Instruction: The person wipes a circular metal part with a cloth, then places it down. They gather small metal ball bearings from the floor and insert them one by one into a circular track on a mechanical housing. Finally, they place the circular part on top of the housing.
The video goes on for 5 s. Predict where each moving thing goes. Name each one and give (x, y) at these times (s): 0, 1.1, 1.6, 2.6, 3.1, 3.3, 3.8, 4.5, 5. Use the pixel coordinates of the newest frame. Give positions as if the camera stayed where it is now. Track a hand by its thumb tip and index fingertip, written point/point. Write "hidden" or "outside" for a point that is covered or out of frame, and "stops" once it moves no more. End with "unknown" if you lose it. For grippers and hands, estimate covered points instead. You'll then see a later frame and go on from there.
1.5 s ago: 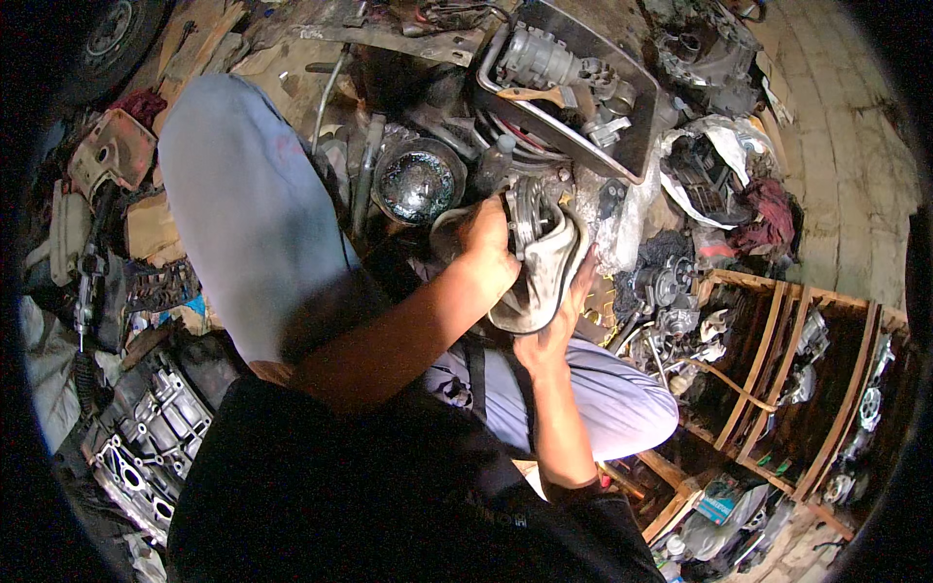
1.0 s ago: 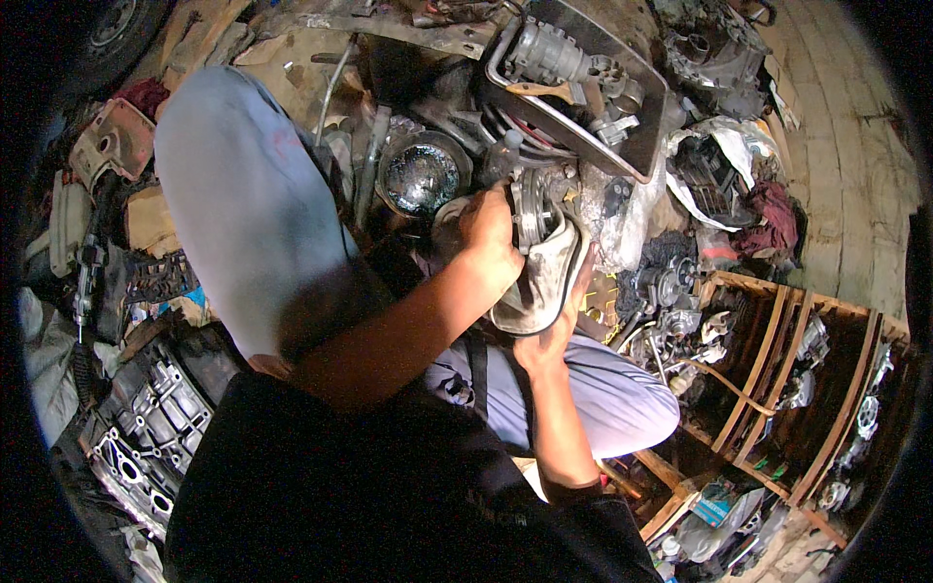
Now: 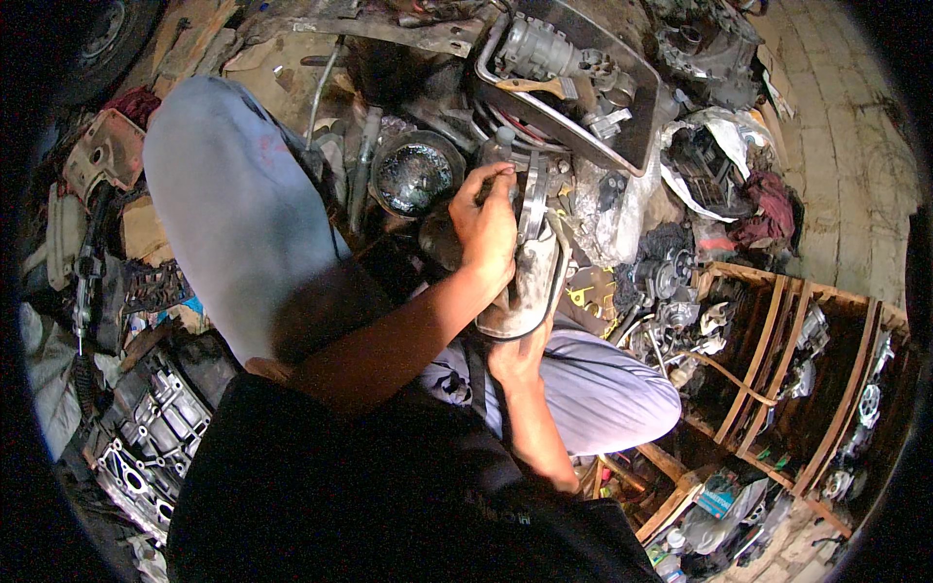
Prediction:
circular metal part with ring of holes: (531, 204) (552, 239) (548, 250) (470, 209) (490, 226) (496, 233) (446, 210) (479, 231) (477, 231)
stained white cloth: (534, 280) (594, 266) (590, 266) (543, 282) (571, 296) (572, 295) (554, 252) (572, 270) (572, 260)
left hand: (509, 175)/(511, 168) (549, 200)/(555, 189) (549, 209)/(555, 197) (499, 166)/(514, 188) (502, 172)/(517, 172) (506, 168)/(522, 166) (477, 165)/(486, 154) (487, 168)/(489, 184) (480, 177)/(484, 192)
right hand: (494, 300)/(527, 256) (588, 271)/(610, 226) (591, 266)/(613, 240) (531, 277)/(546, 247) (537, 319)/(571, 282) (537, 326)/(575, 281) (525, 308)/(557, 266) (523, 311)/(555, 276) (525, 298)/(581, 264)

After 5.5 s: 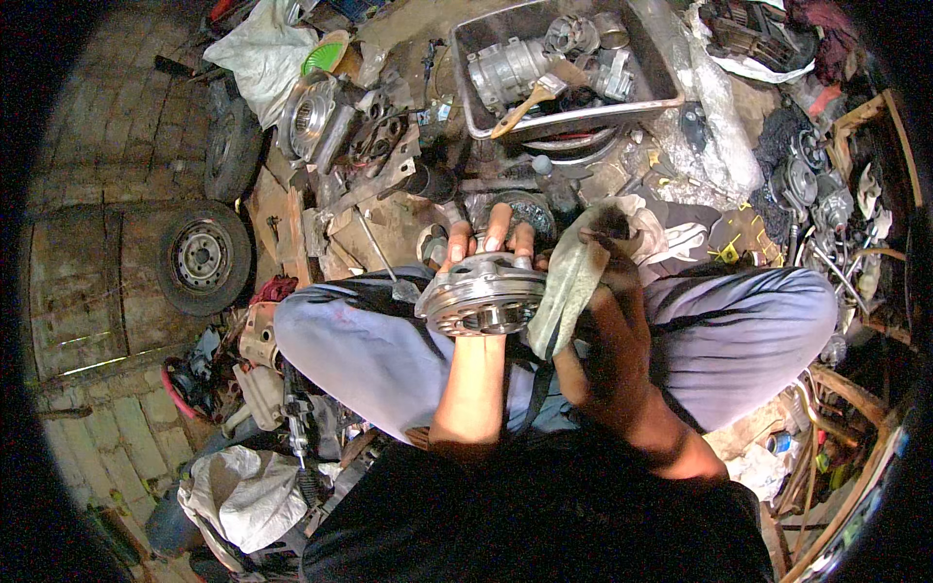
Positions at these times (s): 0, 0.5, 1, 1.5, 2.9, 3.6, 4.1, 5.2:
circular metal part with ring of holes: (483, 296) (481, 283) (475, 249) (478, 242) (496, 235) stops
stained white cloth: (574, 280) (559, 269) (607, 250) (606, 248) (565, 246) (560, 248) (575, 243) (570, 258)
left hand: (444, 256)/(455, 259) (446, 240)/(465, 232) (440, 228)/(464, 209) (448, 227)/(471, 200) (463, 231)/(489, 199) (491, 222)/(521, 199) (483, 214)/(518, 190) (449, 225)/(479, 194)
right hand: (560, 328)/(565, 273) (541, 314)/(546, 256) (588, 287)/(591, 241) (628, 265)/(588, 208) (539, 308)/(540, 270) (574, 291)/(549, 273) (589, 280)/(554, 256) (547, 314)/(540, 268)

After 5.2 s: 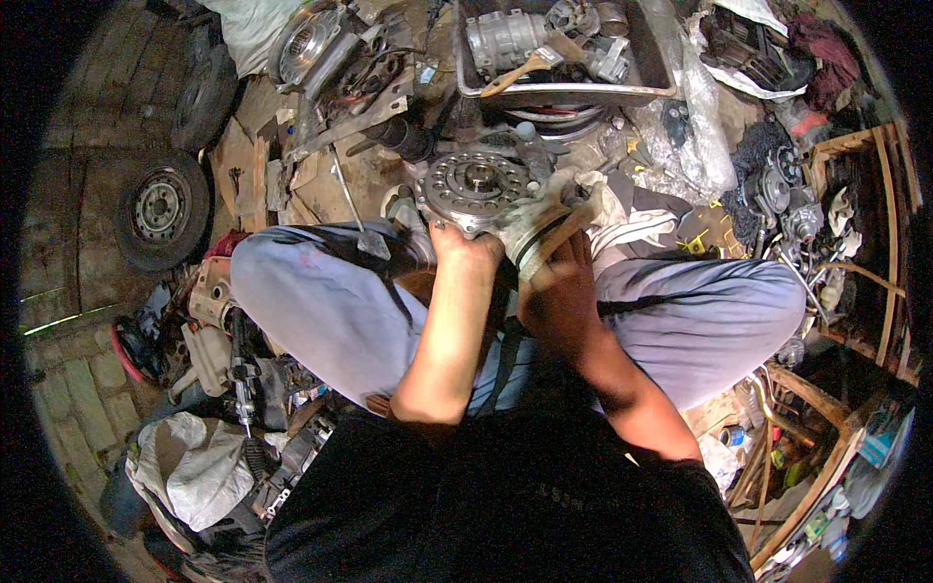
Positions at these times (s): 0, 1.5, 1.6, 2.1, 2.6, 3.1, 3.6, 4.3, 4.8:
circular metal part with ring of holes: (478, 188) (486, 186) (489, 179) (488, 181) (494, 174) (494, 184) (495, 190) stops
stained white cloth: (551, 219) (543, 219) (538, 221) (542, 224) (537, 216) (549, 225) (574, 223) (574, 216) (639, 191)
left hand: (427, 175)/(461, 148) (444, 185)/(455, 162) (440, 187)/(451, 166) (441, 191)/(450, 168) (447, 190)/(463, 166) (451, 192)/(472, 171) (451, 177)/(484, 157) (469, 169)/(508, 156) (484, 179)/(521, 167)
right hand: (522, 274)/(520, 226) (507, 269)/(514, 218) (496, 274)/(509, 220) (518, 288)/(518, 234) (521, 259)/(508, 209) (539, 292)/(524, 251) (567, 282)/(557, 245) (575, 260)/(576, 205) (641, 210)/(641, 185)

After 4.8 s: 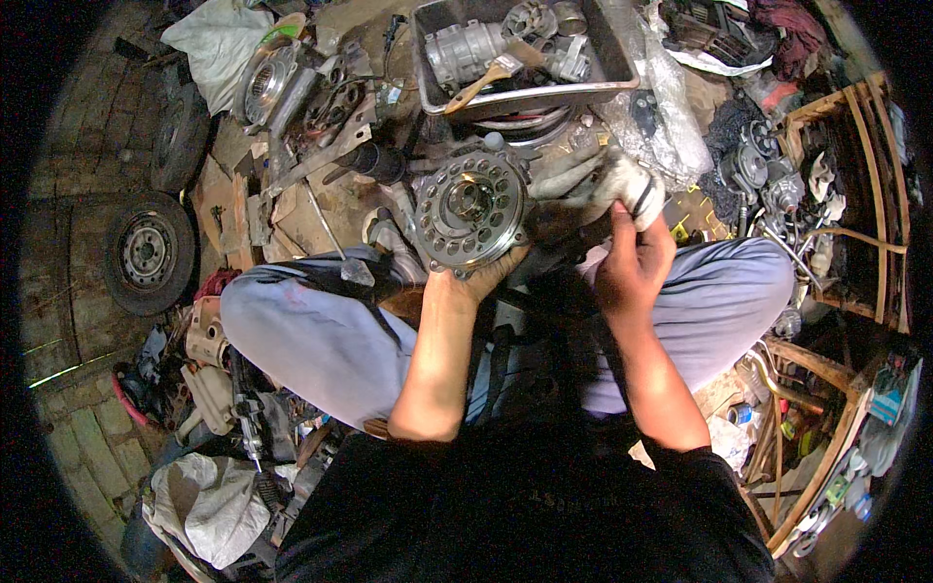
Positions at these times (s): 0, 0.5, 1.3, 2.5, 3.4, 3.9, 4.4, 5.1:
circular metal part with ring of holes: (469, 208) (467, 210) (495, 243) (542, 249) (572, 241) (552, 247) (567, 244) (540, 230)
stained white cloth: (609, 189) (585, 211) (618, 227) (587, 233) (611, 219) (574, 240) (595, 204) (580, 252)
left hand: (457, 196)/(491, 179) (471, 205)/(497, 195) (463, 200)/(474, 186) (514, 206)/(537, 202) (533, 203)/(555, 204) (532, 203)/(549, 204) (532, 203)/(550, 204) (511, 209)/(514, 196)
right hand: (613, 208)/(610, 184) (568, 230)/(567, 207) (625, 239)/(631, 196) (576, 245)/(578, 205) (610, 221)/(607, 189) (568, 257)/(562, 218) (594, 210)/(603, 175) (584, 228)/(575, 224)

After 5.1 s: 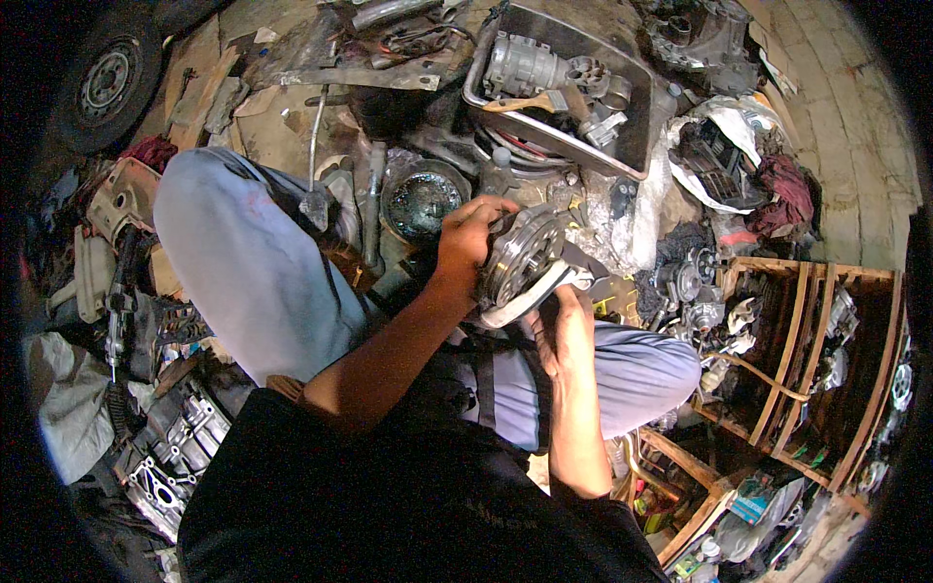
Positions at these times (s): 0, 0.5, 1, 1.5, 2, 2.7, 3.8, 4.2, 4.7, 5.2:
circular metal part with ring of holes: (520, 258) (511, 243) (511, 240) (511, 242) (516, 246) (519, 255) (513, 259) (513, 261) (520, 261) (515, 251)
stained white cloth: (539, 291) (525, 306) (594, 290) (616, 292) (574, 286) (567, 282) (544, 263) (552, 273) (601, 293) (560, 270)
left hand: (505, 227)/(512, 216) (489, 208)/(506, 197) (487, 194)/(526, 190) (489, 201)/(523, 195) (483, 209)/(520, 201) (519, 234)/(521, 206) (517, 244)/(523, 217) (500, 223)/(520, 220) (493, 218)/(519, 218) (505, 224)/(532, 224)
right hand: (555, 274)/(544, 265) (535, 297)/(518, 289) (644, 313)/(629, 279) (636, 323)/(654, 288) (562, 299)/(571, 273) (544, 301)/(562, 267) (534, 284)/(539, 256) (551, 282)/(553, 262) (627, 311)/(629, 277) (522, 290)/(546, 257)

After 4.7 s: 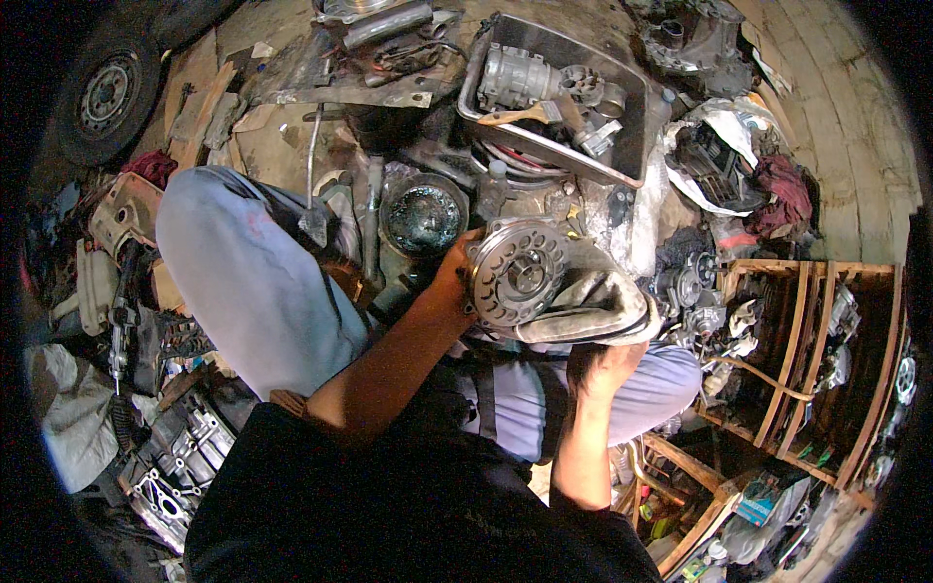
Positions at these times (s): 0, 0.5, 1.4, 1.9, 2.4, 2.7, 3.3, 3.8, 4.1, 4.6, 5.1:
circular metal part with ring of holes: (518, 273) (512, 264) (508, 267) (514, 271) (506, 257) (509, 258) (504, 259) (508, 264) (513, 270) (516, 272) (489, 251)
stained white cloth: (598, 303) (556, 282) (537, 270) (542, 279) (575, 301) (609, 303) (607, 281) (592, 278) (593, 280) (557, 282) (635, 261)
left hand: (490, 231)/(515, 230) (501, 237)/(528, 237) (496, 249)/(525, 245) (517, 252)/(537, 250) (475, 224)/(513, 221) (490, 217)/(528, 218) (480, 221)/(521, 220) (481, 228)/(513, 225) (501, 227)/(526, 225) (512, 257)/(514, 240) (455, 210)/(492, 209)
right hand: (624, 321)/(626, 287) (519, 303)/(541, 270) (514, 295)/(527, 271) (528, 285)/(542, 272) (541, 329)/(573, 299) (571, 329)/(628, 308) (605, 293)/(633, 261) (587, 291)/(616, 254) (581, 298)/(607, 263) (565, 316)/(573, 280) (736, 273)/(745, 254)

